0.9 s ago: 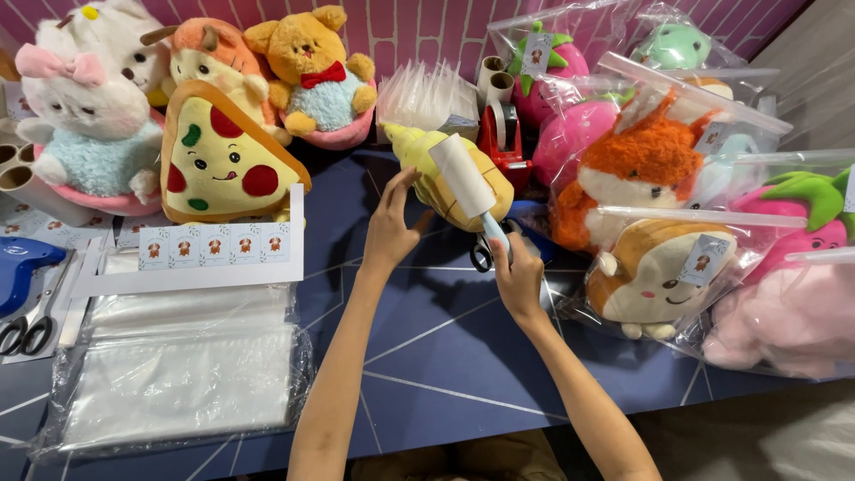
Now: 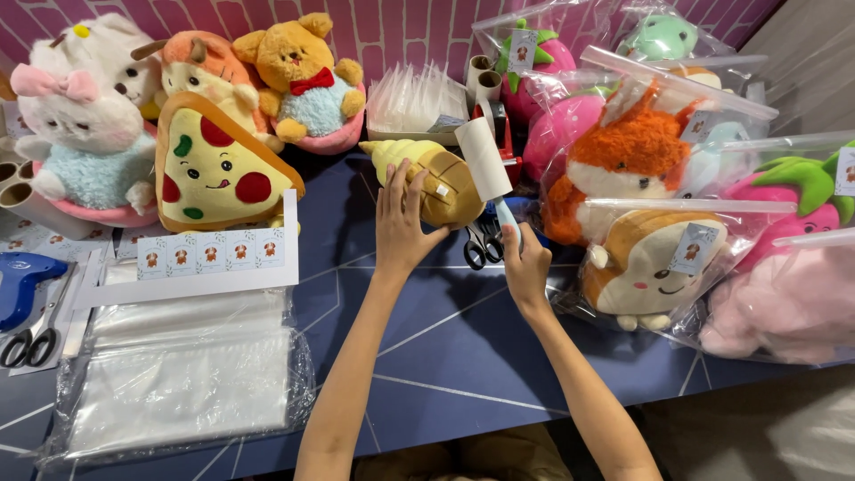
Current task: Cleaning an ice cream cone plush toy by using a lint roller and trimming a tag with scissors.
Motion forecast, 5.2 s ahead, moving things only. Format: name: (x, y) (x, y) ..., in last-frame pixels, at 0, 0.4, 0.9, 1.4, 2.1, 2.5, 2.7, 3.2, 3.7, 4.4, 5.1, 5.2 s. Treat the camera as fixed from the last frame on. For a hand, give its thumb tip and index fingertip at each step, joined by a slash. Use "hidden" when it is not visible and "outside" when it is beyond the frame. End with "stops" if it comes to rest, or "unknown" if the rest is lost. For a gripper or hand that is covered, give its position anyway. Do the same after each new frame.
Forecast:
yellow ice cream cone plush: (427, 180) (421, 178) (415, 177) (405, 206) (379, 234) (378, 228) (386, 228) (384, 223) (381, 224) (365, 218) (375, 223) (377, 225)
white lint roller with light blue handle: (492, 179) (479, 186) (475, 189) (456, 203) (422, 231) (433, 218) (457, 194) (431, 216) (438, 207) (452, 195) (459, 181) (460, 181)
left hand: (450, 228)/(426, 170) (435, 224)/(410, 170) (426, 217)/(406, 174) (401, 245)/(384, 212) (383, 257)/(324, 226) (388, 267)/(319, 214) (397, 276)/(326, 213) (393, 267)/(358, 231) (392, 265)/(364, 236) (390, 266)/(372, 245) (359, 263)/(364, 246) (361, 265)/(359, 244)
right hand: (507, 225)/(505, 248) (495, 233)/(503, 252) (491, 235)/(500, 253) (481, 243)/(494, 260) (460, 252)/(475, 269) (469, 245)/(482, 265) (486, 235)/(489, 255) (465, 250)/(476, 266) (473, 244)/(475, 259) (473, 241)/(469, 210) (464, 219)/(467, 198) (460, 218)/(467, 199)

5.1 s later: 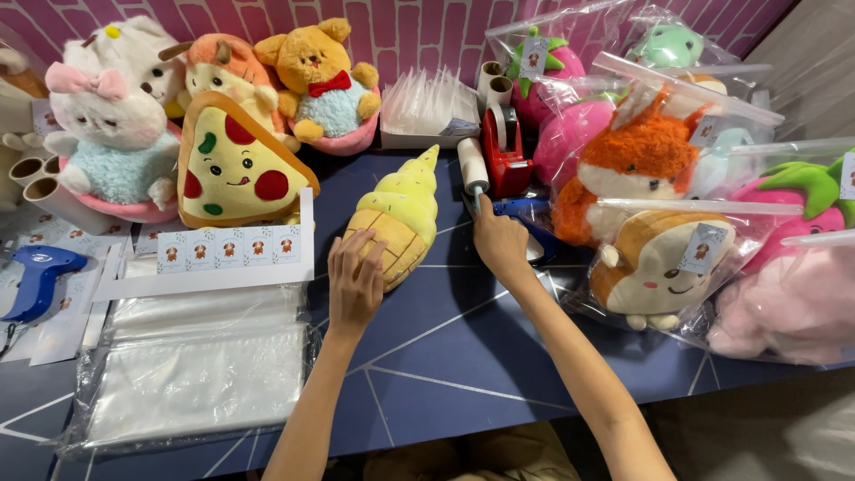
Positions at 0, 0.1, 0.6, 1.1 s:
yellow ice cream cone plush: (397, 219) (398, 220) (410, 232) (419, 200)
left hand: (381, 258)/(386, 241) (382, 260)/(381, 239) (370, 234)/(368, 238) (405, 258)/(377, 221)
right hand: (479, 218)/(482, 198) (476, 217)/(482, 199) (445, 231)/(438, 251) (463, 217)/(454, 201)

